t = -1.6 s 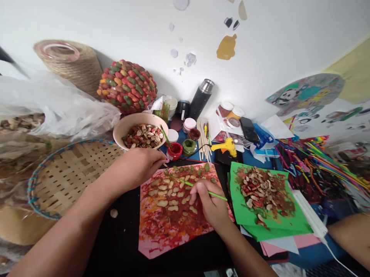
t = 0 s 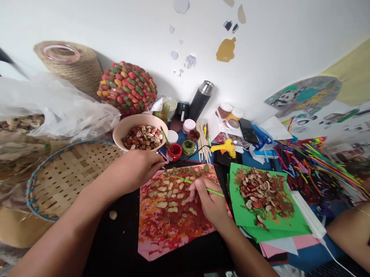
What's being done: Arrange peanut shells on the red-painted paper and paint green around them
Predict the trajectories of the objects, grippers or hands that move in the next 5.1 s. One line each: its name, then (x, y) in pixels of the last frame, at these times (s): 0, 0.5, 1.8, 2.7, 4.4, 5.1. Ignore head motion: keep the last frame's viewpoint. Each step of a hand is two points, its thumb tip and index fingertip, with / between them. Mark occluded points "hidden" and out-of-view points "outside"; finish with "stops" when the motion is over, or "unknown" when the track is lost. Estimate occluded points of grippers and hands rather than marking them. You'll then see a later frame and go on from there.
green paintbrush: (199, 186) (191, 188) (199, 187) (201, 188) (202, 191) (200, 192)
left hand: (164, 162)/(160, 170) (161, 161)/(156, 170) (168, 163)/(165, 170) (166, 165)/(164, 171) (162, 169)/(160, 176) (161, 170)/(160, 177)
right hand: (197, 179)/(189, 194) (188, 183)/(181, 199) (196, 182)/(189, 195) (198, 180)/(190, 194) (199, 183)/(192, 198) (198, 185)/(191, 201)

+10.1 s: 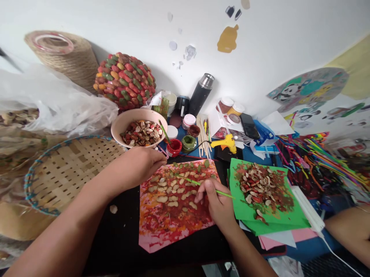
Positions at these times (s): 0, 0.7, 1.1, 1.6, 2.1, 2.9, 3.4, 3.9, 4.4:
green paintbrush: (208, 188) (207, 190) (206, 189) (202, 188) (207, 190) (204, 189) (218, 190) stops
thin wooden stick: (168, 165) (167, 165) (168, 166) (168, 166) (168, 165) (170, 167) (170, 164) (181, 171) (179, 168)
left hand: (164, 163)/(163, 168) (164, 162)/(160, 169) (163, 163)/(161, 169) (163, 162)/(162, 168) (164, 162)/(162, 169) (166, 162)/(165, 169) (166, 161)/(167, 166) (177, 166)/(176, 171) (175, 164)/(172, 170)
right hand: (206, 181)/(199, 196) (204, 182)/(198, 197) (203, 181)/(197, 196) (198, 181)/(191, 197) (204, 183)/(198, 198) (201, 180)/(194, 196) (217, 180)/(207, 196) stops

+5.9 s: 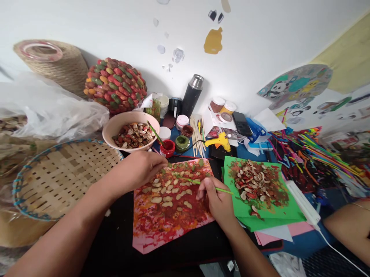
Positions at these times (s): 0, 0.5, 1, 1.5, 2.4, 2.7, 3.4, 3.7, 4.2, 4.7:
right hand: (205, 178)/(198, 193) (206, 177)/(199, 192) (203, 177)/(197, 193) (204, 178)/(199, 193) (208, 182)/(201, 198) (207, 183)/(201, 200) (207, 182)/(201, 199) (207, 182)/(201, 199) (203, 181)/(198, 198) (204, 178)/(198, 196)

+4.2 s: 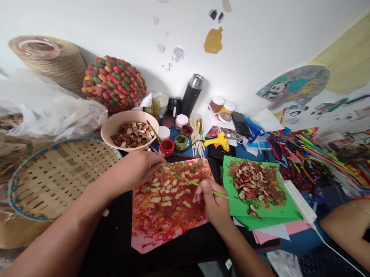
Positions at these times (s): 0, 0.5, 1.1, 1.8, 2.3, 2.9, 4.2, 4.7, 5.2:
green paintbrush: (205, 188) (206, 187) (212, 188) (211, 187) (203, 182) (204, 187) (200, 188) (190, 189) (189, 191)
right hand: (202, 181)/(197, 198) (203, 178)/(197, 196) (208, 179)/(202, 196) (208, 177)/(201, 193) (200, 175)/(194, 189) (203, 179)/(196, 195) (197, 180)/(191, 196) (187, 186)/(185, 201) (184, 189)/(183, 204)

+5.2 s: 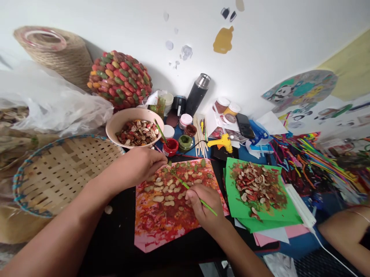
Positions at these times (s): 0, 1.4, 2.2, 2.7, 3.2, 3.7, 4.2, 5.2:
green paintbrush: (193, 192) (206, 190) (209, 188) (207, 190) (205, 189) (219, 189) (219, 192) (213, 188)
thin wooden stick: (169, 166) hidden (169, 165) (171, 165) (172, 166) (177, 168) (180, 168) (176, 167)
right hand: (188, 190)/(186, 204) (203, 183)/(197, 200) (207, 182)/(199, 199) (205, 183)/(199, 200) (204, 183)/(197, 199) (222, 182)/(212, 198) (216, 183)/(209, 200) (210, 180)/(203, 196)

